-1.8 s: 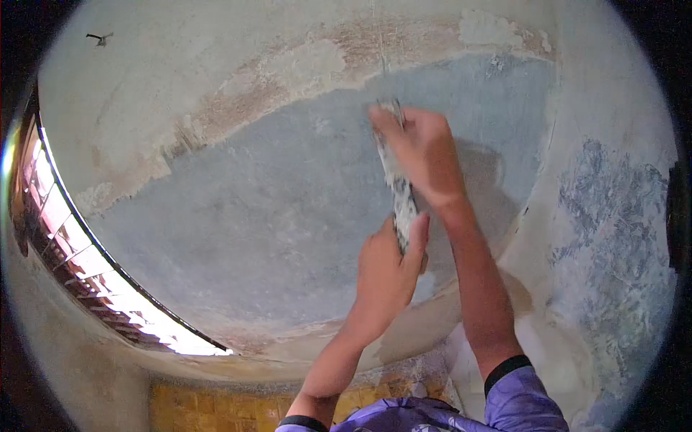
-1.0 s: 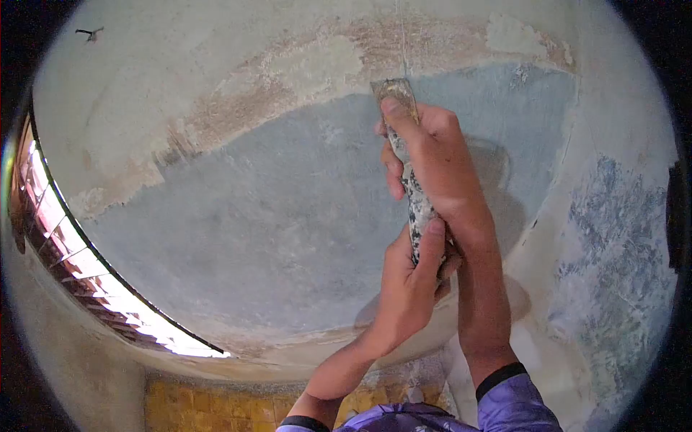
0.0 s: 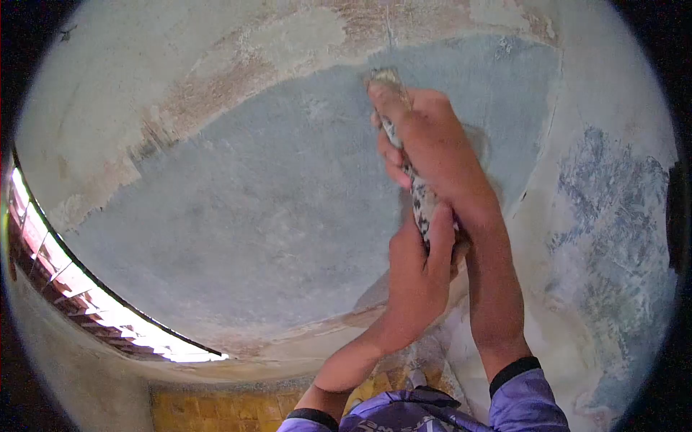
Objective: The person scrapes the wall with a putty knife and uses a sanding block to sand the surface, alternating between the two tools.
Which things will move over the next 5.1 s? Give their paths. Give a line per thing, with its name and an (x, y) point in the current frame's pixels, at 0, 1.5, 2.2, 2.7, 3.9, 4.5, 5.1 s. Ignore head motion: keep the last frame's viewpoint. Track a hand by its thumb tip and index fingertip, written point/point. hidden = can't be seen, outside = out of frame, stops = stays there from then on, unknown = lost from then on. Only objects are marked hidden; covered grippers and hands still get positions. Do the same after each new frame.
plaster-crusted putty knife: (412, 173) (414, 170) (419, 181) (417, 162) (388, 173) (384, 186) (377, 206)
left hand: (442, 203)/(453, 222) (441, 201)/(453, 229) (442, 195)/(453, 228) (446, 188)/(457, 219) (411, 196)/(433, 235) (412, 213)/(426, 248) (400, 217)/(415, 256)
right hand: (379, 88)/(381, 133) (378, 93)/(382, 136) (376, 90)/(381, 132) (370, 77)/(381, 121) (347, 75)/(355, 120) (351, 91)/(351, 134) (344, 97)/(345, 139)

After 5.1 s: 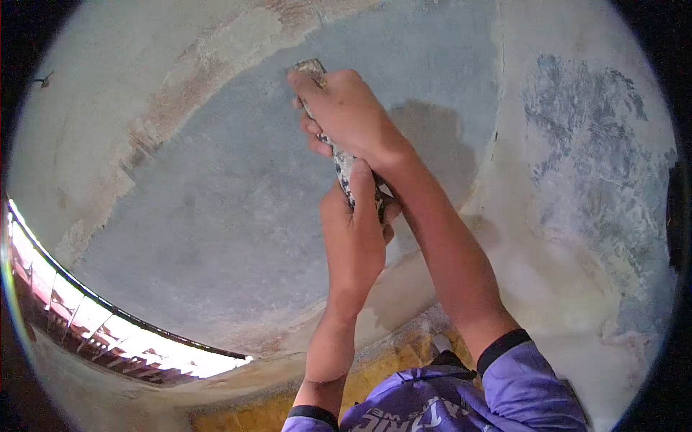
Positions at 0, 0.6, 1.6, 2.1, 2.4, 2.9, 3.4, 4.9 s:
plaster-crusted putty knife: (336, 150) (331, 139) (391, 253) (428, 256) (429, 246) (401, 215) (354, 105) (358, 109)
left hand: (357, 153)/(382, 188) (352, 146)/(378, 184) (400, 283)/(407, 299) (441, 287)/(442, 294) (447, 275)/(451, 283) (421, 241)/(429, 252) (380, 132)/(399, 154) (378, 126)/(401, 163)
right hand: (290, 71)/(299, 104) (287, 67)/(296, 97) (383, 225)/(382, 240) (424, 235)/(420, 249) (422, 224)/(424, 239) (390, 191)/(395, 209) (325, 59)/(333, 89) (313, 57)/(328, 96)

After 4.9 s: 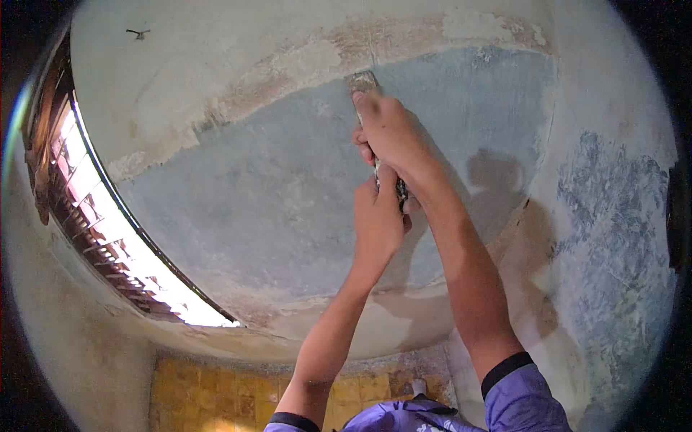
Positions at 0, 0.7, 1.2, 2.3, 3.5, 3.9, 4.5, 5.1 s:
plaster-crusted putty knife: (379, 146) (380, 149) (401, 139) (400, 147) (382, 148) (380, 149) (362, 150) (373, 338)
left hand: (390, 163)/(403, 198) (391, 165)/(406, 198) (414, 157)/(423, 186) (415, 166)/(420, 181) (398, 172)/(400, 175) (391, 177)/(396, 176) (375, 186)/(371, 175) (373, 353)/(377, 365)
right hand: (356, 95)/(361, 129) (360, 96)/(368, 129) (378, 84)/(385, 117) (376, 86)/(381, 122) (358, 93)/(365, 128) (351, 95)/(357, 132) (340, 94)/(346, 131) (368, 325)/(370, 332)

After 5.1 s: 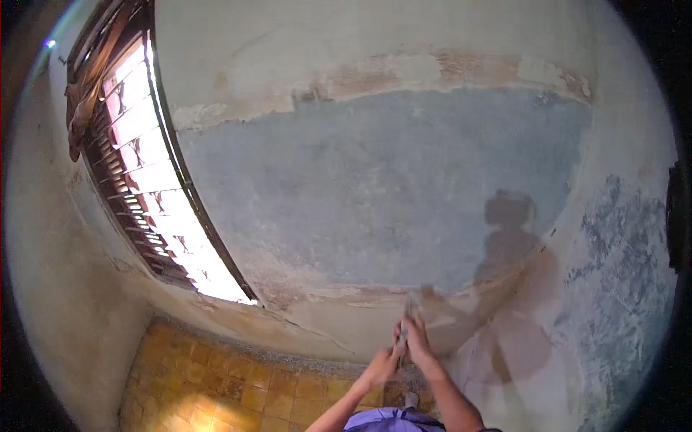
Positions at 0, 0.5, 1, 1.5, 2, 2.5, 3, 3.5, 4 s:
plaster-crusted putty knife: (404, 330) (404, 363) (440, 306) (467, 155) (466, 150) (463, 151) (456, 157) (461, 153) (461, 154)
left hand: (402, 345)/(400, 359) (401, 380)/(402, 392) (434, 322)/(432, 336) (470, 172)/(475, 202) (471, 162)/(478, 198) (466, 163)/(474, 200) (461, 166)/(466, 202) (470, 166)/(471, 199) (464, 166)/(470, 202)
right hand: (404, 317)/(404, 324) (405, 348)/(402, 357) (447, 289)/(440, 294) (469, 114)/(467, 134) (461, 102)/(462, 121) (455, 102)/(461, 125) (451, 105)/(460, 132) stops

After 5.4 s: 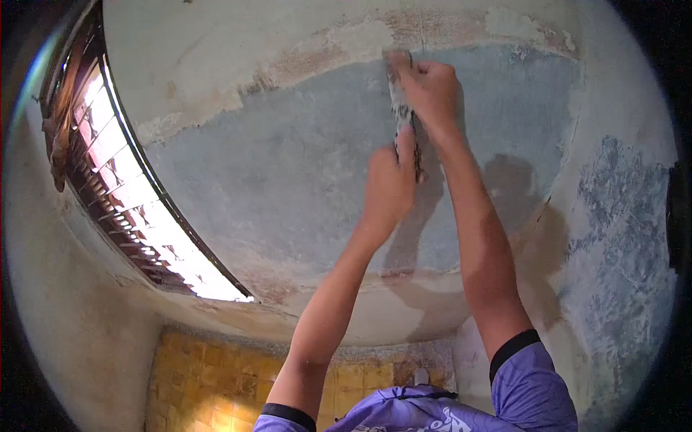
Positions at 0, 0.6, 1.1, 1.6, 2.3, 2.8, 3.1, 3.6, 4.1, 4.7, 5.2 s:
plaster-crusted putty knife: (403, 116) (396, 288) (427, 296) (483, 203) (481, 112) (483, 109) (477, 106) (473, 111) (476, 106) (423, 235) (425, 342)
left hand: (406, 131)/(412, 168) (394, 307)/(395, 318) (427, 313)/(426, 326) (480, 229)/(482, 246) (490, 119)/(506, 159) (488, 115)/(505, 152) (482, 115)/(499, 151) (487, 122)/(494, 159) (487, 118)/(486, 156) (435, 264)/(428, 277) (423, 364)/(413, 363)
right hand: (392, 58)/(408, 87) (402, 285)/(400, 293) (431, 291)/(419, 300) (483, 192)/(469, 190) (469, 59)/(462, 80) (463, 55)/(464, 80) (459, 51)/(460, 77) (459, 55)/(461, 81) (461, 50)/(461, 77) (419, 205)/(416, 213) (428, 327)/(433, 327)

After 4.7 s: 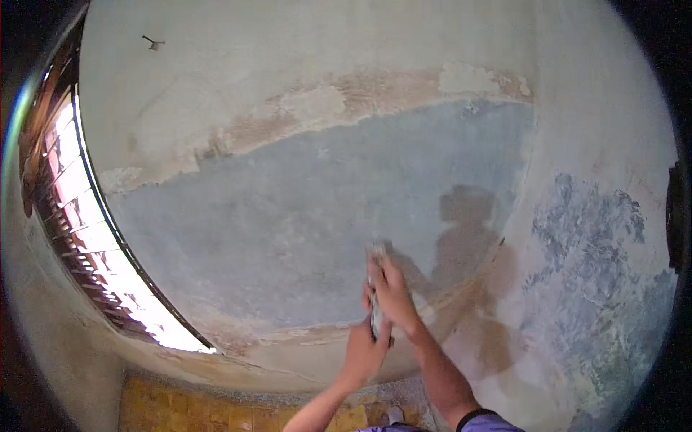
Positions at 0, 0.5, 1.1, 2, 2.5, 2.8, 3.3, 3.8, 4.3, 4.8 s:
plaster-crusted putty knife: (376, 294) (390, 387) (442, 379) (435, 308) (436, 176) (426, 172) (425, 178) (430, 171) (427, 182) (425, 171)
left hand: (389, 320)/(384, 331) (390, 407)/(381, 407) (448, 407)/(445, 411) (436, 335)/(437, 337) (442, 190)/(448, 209) (438, 183)/(435, 202) (434, 187)/(433, 208) (437, 182)/(434, 208) (436, 186)/(430, 212) (434, 184)/(426, 206)
right hand: (370, 267)/(368, 273) (391, 373)/(396, 373) (438, 373)/(451, 356) (438, 289)/(440, 294) (430, 143)/(421, 157) (418, 134)/(414, 153) (418, 135)/(417, 157) (417, 127)/(417, 153) (416, 131)/(416, 157) (416, 126)/(417, 155)

